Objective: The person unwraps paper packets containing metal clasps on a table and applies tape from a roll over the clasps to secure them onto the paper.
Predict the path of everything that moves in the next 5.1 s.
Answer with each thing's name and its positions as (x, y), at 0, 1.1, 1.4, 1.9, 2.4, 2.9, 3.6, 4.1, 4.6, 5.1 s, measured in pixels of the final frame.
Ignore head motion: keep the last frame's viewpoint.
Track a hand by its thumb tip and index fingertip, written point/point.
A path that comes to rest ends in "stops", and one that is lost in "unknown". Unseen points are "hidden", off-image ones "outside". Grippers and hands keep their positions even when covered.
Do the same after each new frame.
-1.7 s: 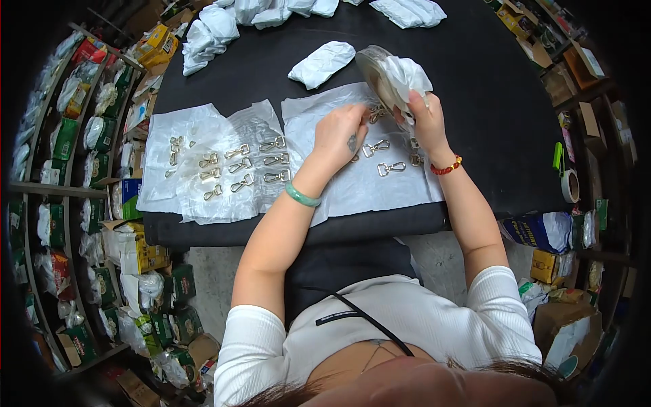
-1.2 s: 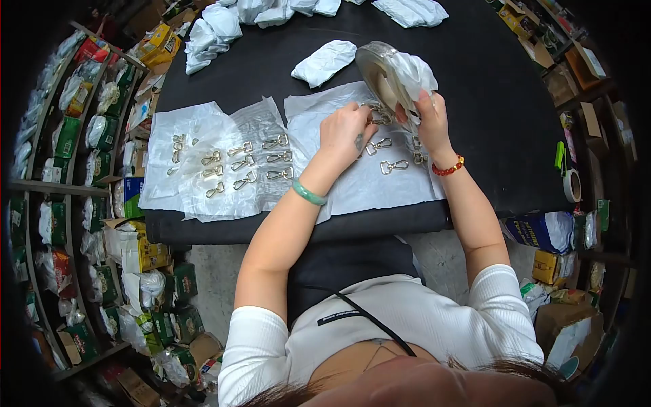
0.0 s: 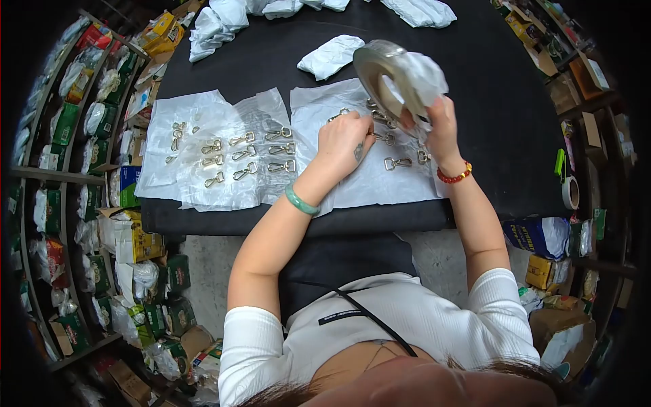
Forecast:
tape roll with crumpled white wad: (400, 84) (434, 113) (398, 118) (391, 144) (435, 104) (436, 74) (457, 77) (458, 76) (458, 79) (458, 88)
left hand: (369, 137)/(365, 132) (394, 165)/(395, 161) (376, 171)/(374, 167) (370, 166)/(361, 165) (372, 135)/(369, 131) (415, 160)/(415, 152) (427, 106)/(424, 104) (414, 110)/(409, 104) (422, 114)/(416, 110) (433, 124)/(431, 118)
right hand: (426, 93)/(401, 99) (469, 129)/(436, 126) (428, 137)/(402, 132) (417, 171)/(397, 142) (468, 118)/(437, 110) (472, 87)/(444, 91) (475, 73)/(455, 80) (475, 79)/(452, 81) (476, 83)/(452, 102) (480, 94)/(455, 98)

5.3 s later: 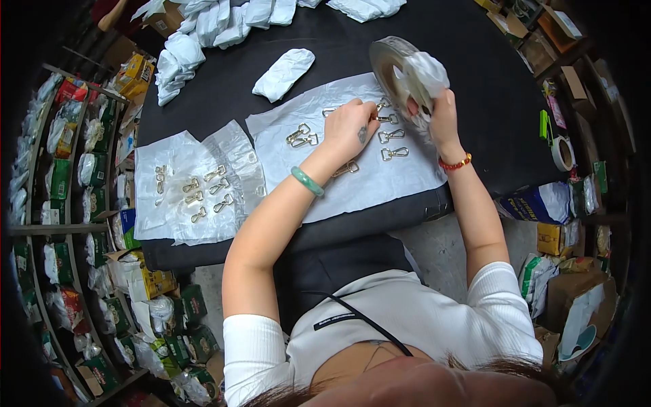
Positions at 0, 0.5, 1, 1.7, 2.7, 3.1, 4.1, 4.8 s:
tape roll with crumpled white wad: (407, 78) (409, 87) (421, 98) (406, 91) (423, 107) (435, 114) (338, 112) (233, 131)
clear plastic sheet with metal clasps: (217, 186) (217, 186) (217, 186) (217, 186) (217, 186) (217, 186) (212, 194) (229, 194)
left hand: (373, 122)/(369, 116) (383, 129)/(378, 122) (389, 135)/(384, 128) (391, 127)/(387, 123) (390, 149)/(385, 142) (403, 159)/(400, 153) (238, 203)/(215, 192) (241, 180)/(240, 178)
right hand: (431, 80)/(405, 87) (437, 96)/(410, 108) (448, 109)/(423, 101) (431, 98)/(407, 93) (449, 122)/(425, 103) (464, 129)/(435, 121) (399, 122)/(337, 102) (243, 118)/(254, 146)

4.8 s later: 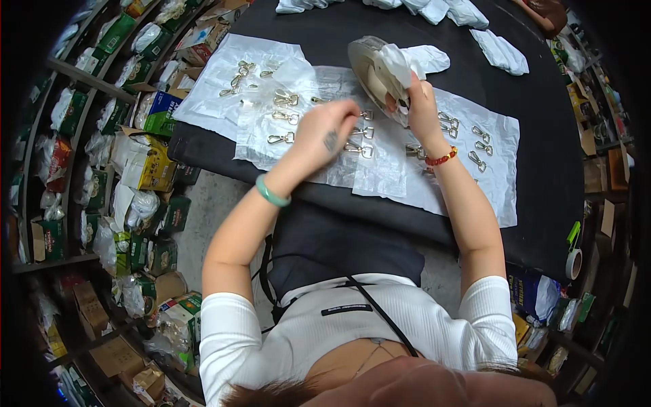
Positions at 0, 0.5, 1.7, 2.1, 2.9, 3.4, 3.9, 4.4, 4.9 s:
tape roll with crumpled white wad: (384, 76) (384, 72) (379, 87) (359, 103) (377, 97) (350, 129) (339, 72) (324, 61) (323, 62)
left hand: (354, 121)/(353, 119) (354, 108)/(348, 107) (346, 138)/(340, 135) (349, 139)/(342, 133) (350, 155)/(346, 149) (340, 158)/(334, 158) (312, 102)/(310, 101) (311, 111)/(306, 108) (308, 112)/(303, 110)
right hand: (404, 73)/(390, 102) (407, 68)/(388, 89) (408, 90)/(378, 111) (385, 106)/(360, 127) (405, 102)/(376, 111) (382, 135)/(357, 127) (356, 67)/(354, 100) (346, 63)/(324, 84) (344, 59)/(327, 89)

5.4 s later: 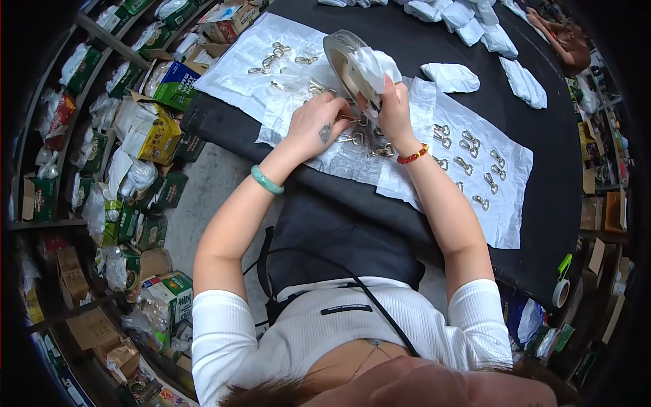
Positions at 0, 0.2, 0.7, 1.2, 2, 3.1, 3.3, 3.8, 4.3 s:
tape roll with crumpled white wad: (360, 71) (371, 68) (353, 85) (344, 111) (334, 67) (328, 72) (329, 72) (317, 95) (322, 87)
left hand: (346, 120)/(340, 117) (341, 127)/(335, 124) (336, 138)/(331, 135) (333, 149)/(328, 144) (328, 132)/(327, 128) (315, 123)/(310, 118) (315, 122)/(309, 117) (308, 139)/(304, 134) (308, 156)/(300, 153)
right hand: (380, 77)/(358, 90) (401, 76)/(367, 86) (377, 89)/(352, 104) (369, 119)/(343, 132) (349, 64)/(337, 93) (352, 75)/(329, 95) (350, 73)/(326, 94) (344, 94)/(324, 119) (344, 92)/(321, 113)

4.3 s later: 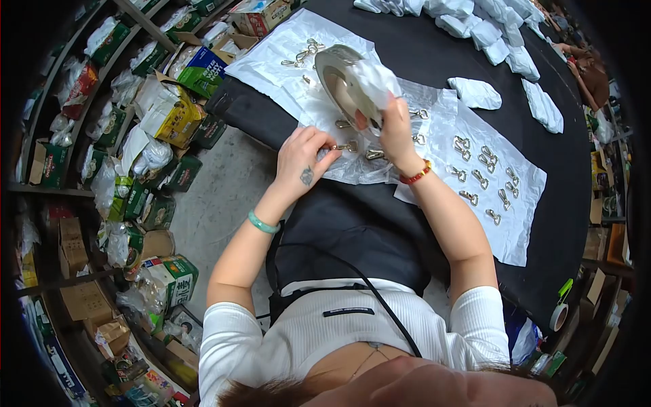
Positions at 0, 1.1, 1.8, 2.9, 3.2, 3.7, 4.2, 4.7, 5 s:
tape roll with crumpled white wad: (356, 86) (539, 162) (544, 187) stops
white paper sheet with metal clasps: (474, 179) (474, 179) (474, 179) (474, 179) (474, 179) (479, 188) (478, 184) (349, 84) (320, 77)
clear plastic sheet with metal clasps: (372, 128) (381, 130) (376, 131) (466, 178) (466, 178) (466, 178) (471, 181) (351, 79) (322, 72)
left hand: (334, 151)/(327, 147) (368, 129)/(372, 122) (331, 123)/(321, 90) (416, 105)/(418, 71) (398, 78)/(384, 57) (424, 97)/(423, 70) (435, 138)/(450, 121) (284, 33)/(305, 11) (266, 32)/(280, 13)
right hand: (380, 92)/(355, 110) (531, 172)/(535, 192) (440, 144)/(440, 122) (530, 217)/(534, 199) (538, 200)/(542, 187) (528, 220)/(531, 205) (522, 231)/(529, 208) (442, 138)/(446, 98) (392, 115)/(394, 83)

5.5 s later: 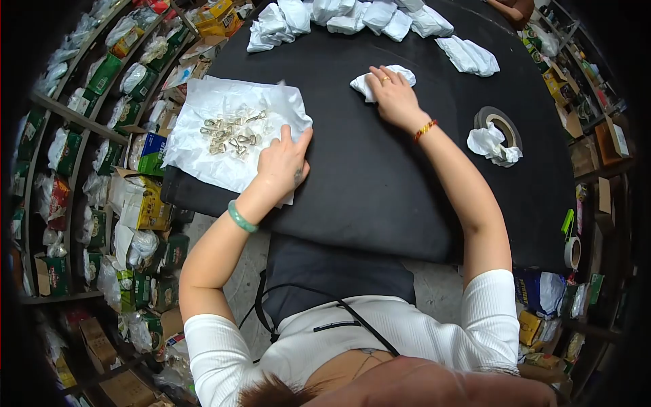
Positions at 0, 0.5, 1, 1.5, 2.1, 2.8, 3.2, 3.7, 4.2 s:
white paper packet of clasps: (380, 82) (379, 104) (378, 155) (365, 149) (374, 160) (393, 165) (392, 167) (409, 165) (414, 163)
left hand: (299, 155)/(307, 131) (359, 126)/(360, 98) (362, 137)/(367, 121) (350, 172)/(361, 162) (388, 213)/(382, 208) (354, 153)/(353, 144) (354, 154)/(351, 145) (355, 150)/(358, 136) (369, 153)/(370, 140)
right hand: (381, 90)/(371, 74) (376, 97)/(370, 104) (396, 133)/(386, 135) (393, 148)/(388, 126) (390, 109)/(390, 98) (439, 144)/(434, 124) (410, 159)/(420, 154) (462, 164)/(469, 165) (476, 175)/(482, 173)

